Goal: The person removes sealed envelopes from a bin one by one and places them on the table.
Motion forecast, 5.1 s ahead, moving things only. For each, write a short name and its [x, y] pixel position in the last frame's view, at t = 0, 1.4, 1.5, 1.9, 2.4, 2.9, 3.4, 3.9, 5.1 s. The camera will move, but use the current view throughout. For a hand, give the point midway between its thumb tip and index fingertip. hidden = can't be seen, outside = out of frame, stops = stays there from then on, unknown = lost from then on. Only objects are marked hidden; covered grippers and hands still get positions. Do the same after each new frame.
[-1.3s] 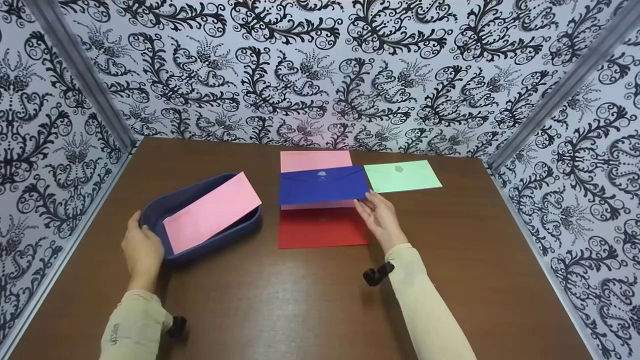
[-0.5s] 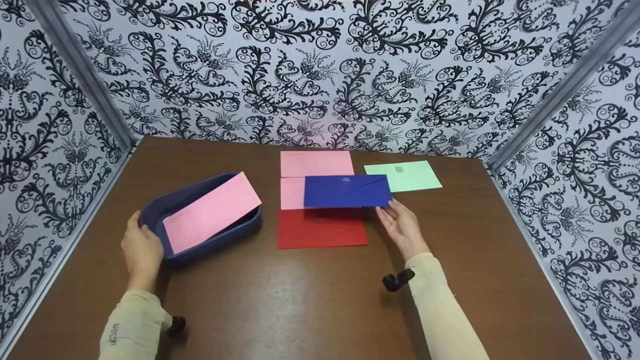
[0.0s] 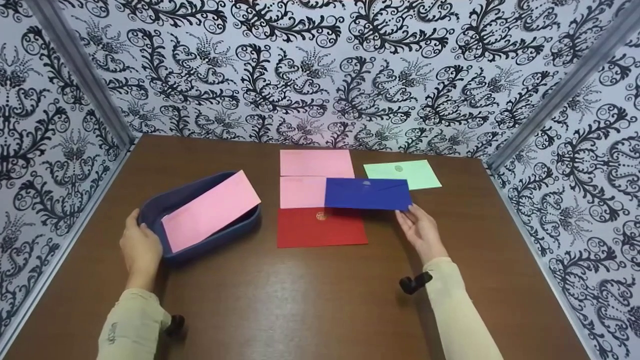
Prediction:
dark blue envelope: [368, 194] [415, 209] stops
right hand: [411, 207] [461, 227] [464, 228] [463, 223] [421, 224] [406, 234] [405, 233] [406, 227] [386, 227]

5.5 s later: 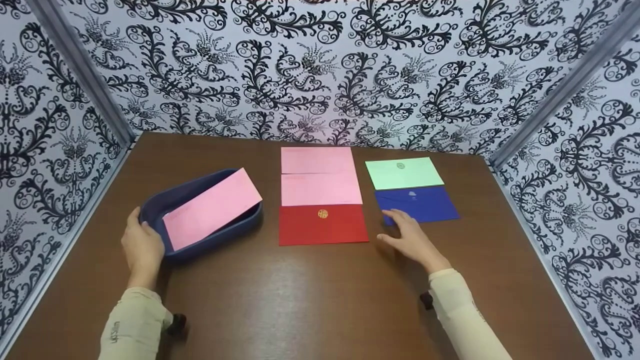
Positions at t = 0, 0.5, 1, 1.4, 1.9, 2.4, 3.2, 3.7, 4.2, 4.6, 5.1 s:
right hand: [383, 226] [374, 228] [367, 228] [360, 228] [352, 229] [346, 229] [337, 231] [334, 231] [329, 231] [325, 231] [319, 230]

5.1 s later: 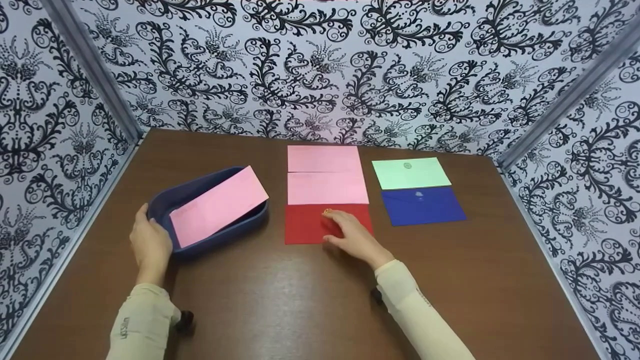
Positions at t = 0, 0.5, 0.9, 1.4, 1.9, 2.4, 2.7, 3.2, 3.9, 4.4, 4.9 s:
right hand: [325, 229] [319, 226] [311, 226] [302, 226] [289, 222] [275, 213] [268, 207] [263, 207] [262, 203] [262, 197] [261, 194]

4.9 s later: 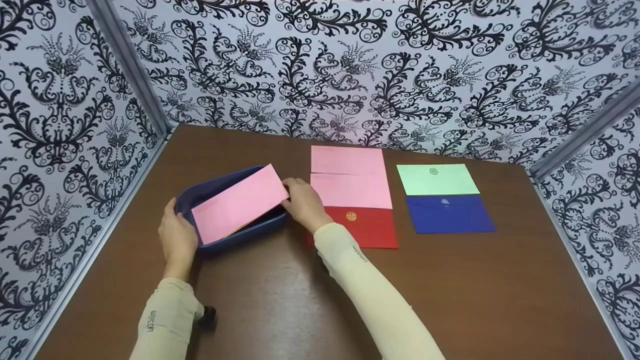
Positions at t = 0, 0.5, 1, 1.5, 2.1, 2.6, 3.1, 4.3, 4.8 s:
pink envelope: [240, 204] [238, 202] [235, 203] [236, 202] [244, 199] [250, 195] [262, 195] [298, 187] [327, 187]
right hand: [284, 194] [282, 192] [276, 189] [279, 188] [287, 188] [292, 186] [307, 192] [345, 198] [374, 201]

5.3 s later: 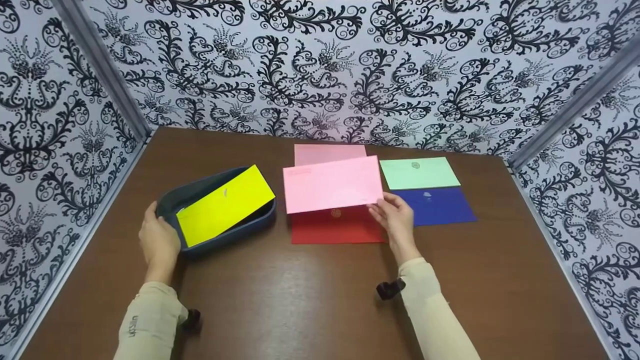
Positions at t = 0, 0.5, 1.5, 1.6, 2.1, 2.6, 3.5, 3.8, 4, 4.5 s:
pink envelope: [333, 184] [357, 192] [405, 219] [411, 222] [433, 238] [445, 241] [452, 251] stops
right hand: [379, 200] [404, 211] [452, 238] [459, 241] [486, 257] [498, 263] [502, 268] [494, 263] [479, 261] [451, 269]

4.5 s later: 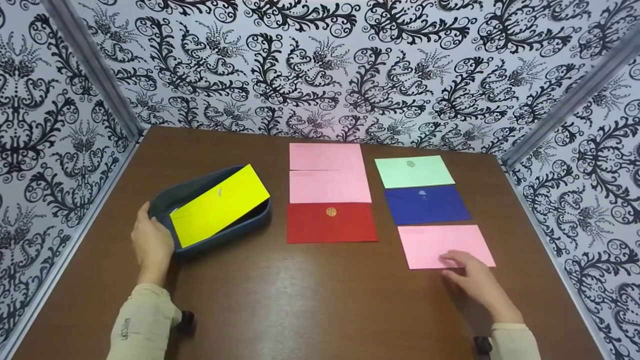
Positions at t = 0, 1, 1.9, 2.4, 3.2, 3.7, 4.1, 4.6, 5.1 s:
right hand: [446, 267] [438, 265] [398, 200] [392, 194] [418, 220] [433, 252] [430, 250] stops

